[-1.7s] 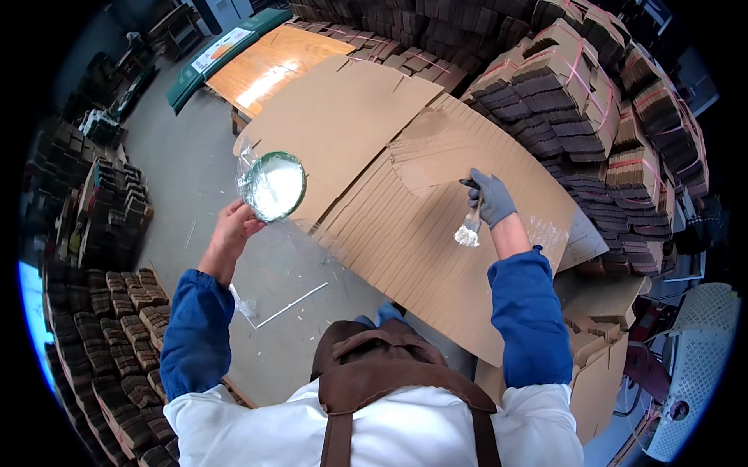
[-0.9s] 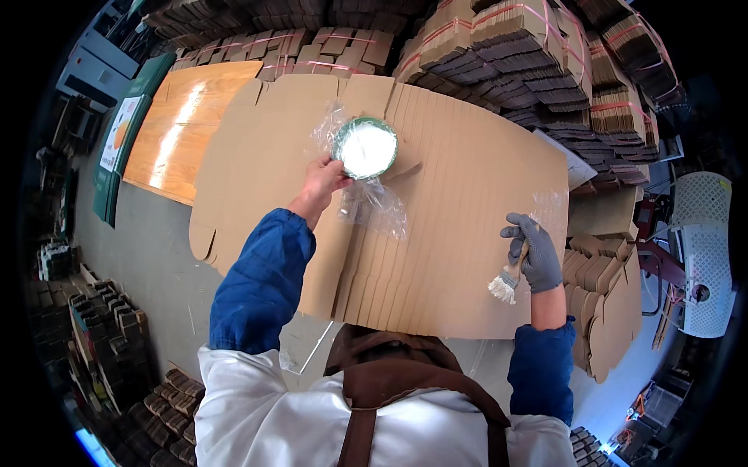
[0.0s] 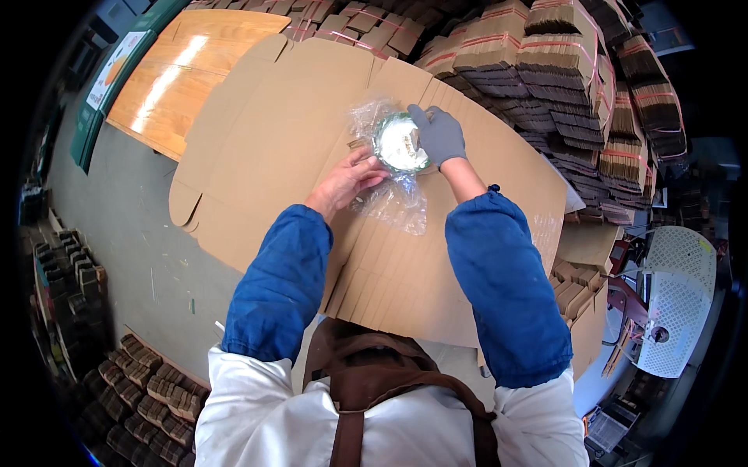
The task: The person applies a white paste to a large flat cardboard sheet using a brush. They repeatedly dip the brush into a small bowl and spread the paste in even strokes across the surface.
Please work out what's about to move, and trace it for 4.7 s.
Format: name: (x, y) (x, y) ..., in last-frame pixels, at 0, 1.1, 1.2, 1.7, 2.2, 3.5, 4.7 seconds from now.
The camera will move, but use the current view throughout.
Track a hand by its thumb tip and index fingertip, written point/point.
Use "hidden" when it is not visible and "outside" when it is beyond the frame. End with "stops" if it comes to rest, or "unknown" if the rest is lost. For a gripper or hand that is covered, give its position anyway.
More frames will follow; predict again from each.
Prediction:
wooden-handled paste brush: (420, 139) (430, 143) (433, 135) (439, 137) (434, 140) (565, 224) (540, 201)
left hand: (374, 159)/(373, 149) (333, 182)/(341, 184) (328, 184)/(336, 187) (320, 175)/(334, 175) (308, 187)/(322, 186) (463, 245)/(476, 226) (456, 247)/(467, 227)
right hand: (413, 106)/(424, 124) (442, 127)/(441, 132) (460, 123)/(450, 129) (472, 153)/(450, 149) (463, 156)/(441, 152) (578, 235)/(572, 230) (546, 198)/(545, 202)

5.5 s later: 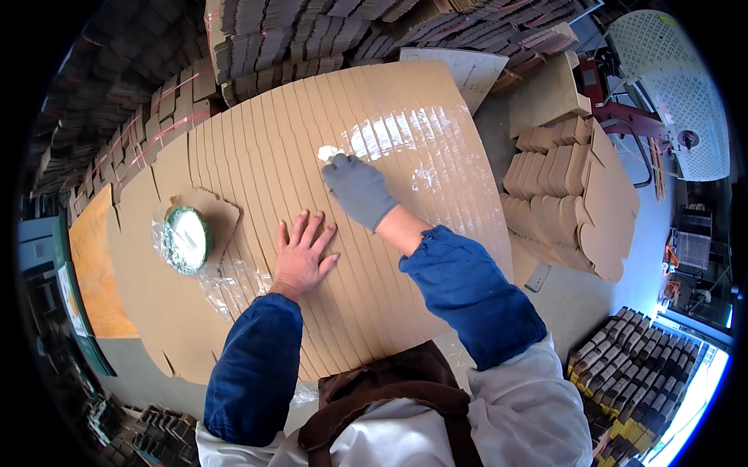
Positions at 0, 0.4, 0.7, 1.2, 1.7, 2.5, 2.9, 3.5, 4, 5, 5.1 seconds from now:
wooden-handled paste brush: (334, 160) (360, 169) (372, 217) (416, 142) (175, 238) (211, 197) (333, 119) (501, 142) (467, 143) (489, 129) (471, 148)
left hand: (335, 255)/(331, 226) (333, 254)/(330, 225) (336, 254)/(333, 223) (334, 256)/(328, 226) (347, 239)/(349, 217) (356, 242)/(357, 215) (346, 251)/(343, 221) (335, 259)/(332, 228) (332, 262)/(328, 230) stops
right hand: (339, 174)/(339, 170) (376, 177)/(375, 169) (388, 220)/(388, 213) (417, 148)/(421, 146) (174, 240)/(175, 228) (227, 182)/(225, 186) (353, 126)/(336, 129) (500, 143)/(500, 140) (468, 154)/(469, 148) (486, 130)/(488, 127) (471, 153)/(471, 147)

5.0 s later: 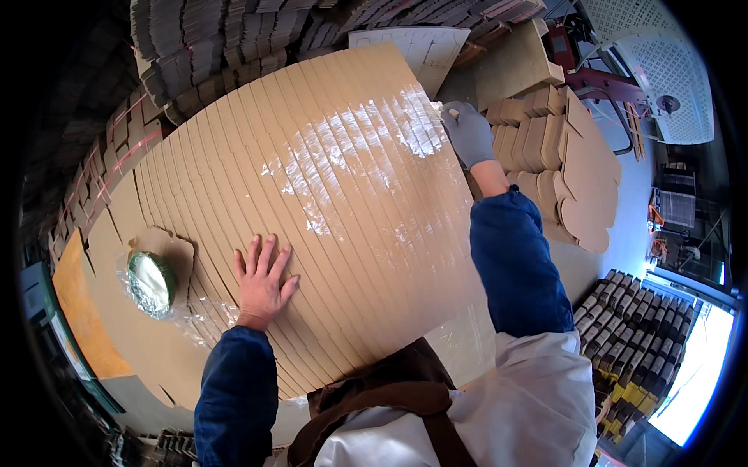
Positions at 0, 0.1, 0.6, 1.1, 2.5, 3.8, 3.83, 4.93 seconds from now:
wooden-handled paste brush: (448, 112) (428, 137) (467, 173) (478, 215) (456, 242) (409, 154) (426, 147) (393, 90)
right hand: (444, 114)/(446, 110) (428, 143)/(428, 135) (463, 175)/(462, 168) (482, 211)/(482, 206) (451, 262)/(454, 254) (413, 166)/(412, 157) (421, 158)/(420, 149) (393, 89)/(396, 87)

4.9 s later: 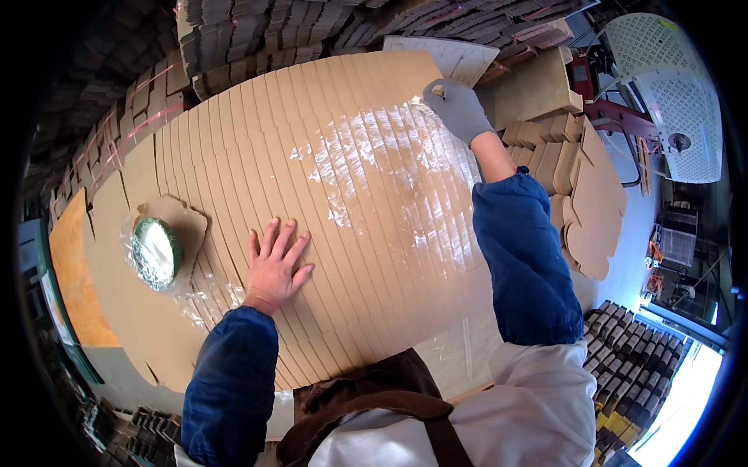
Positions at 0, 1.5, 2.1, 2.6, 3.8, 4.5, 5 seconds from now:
wooden-handled paste brush: (430, 96) (480, 213) (494, 264) (504, 253) (411, 181) (153, 244) (184, 203)
right hand: (431, 95)/(432, 94) (479, 218)/(477, 214) (487, 280)/(486, 274) (489, 275)/(488, 267) (419, 190)/(419, 181) (146, 239)/(153, 232) (197, 187)/(198, 191)

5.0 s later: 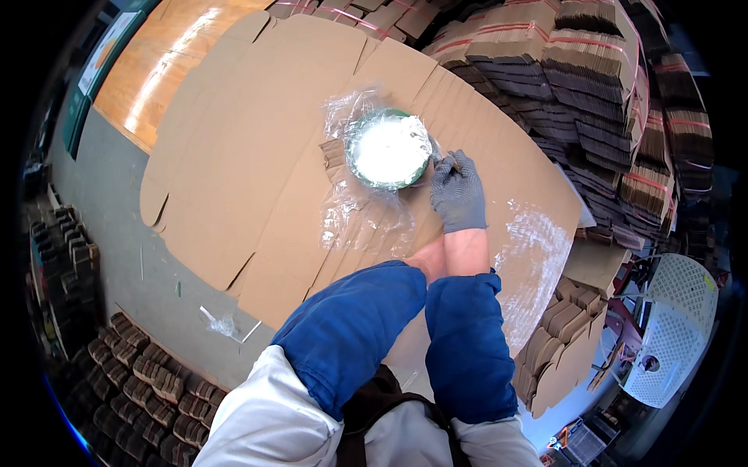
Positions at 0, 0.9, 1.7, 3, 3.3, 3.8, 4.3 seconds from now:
wooden-handled paste brush: (430, 142) (509, 166) (503, 263) (498, 329) (467, 330) (471, 343) (500, 350)
left hand: (467, 264)/(478, 239) (464, 273)/(476, 251) (426, 248)/(439, 229) (422, 242)/(436, 225) (422, 240)/(434, 223) stops
right hand: (461, 152)/(454, 153) (519, 177)/(514, 179) (521, 270)/(518, 267) (485, 330)/(489, 327) (466, 342)/(468, 337) (474, 358)/(478, 351) (490, 361)/(495, 355)

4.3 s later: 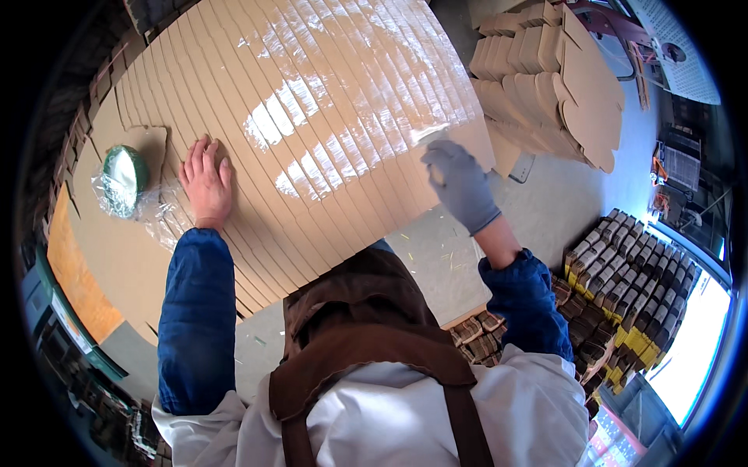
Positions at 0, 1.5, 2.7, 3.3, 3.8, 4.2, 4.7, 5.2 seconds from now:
wooden-handled paste brush: (434, 147) (414, 44) (375, 27) (314, 86) (316, 148) (371, 80) (367, 47) (337, 24)
right hand: (436, 169)/(432, 158) (410, 50)/(413, 50) (363, 40)/(363, 36) (303, 113)/(307, 106) (338, 140)/(339, 135) (367, 97)/(366, 96) (360, 64)/(361, 61) (338, 23)/(344, 23)

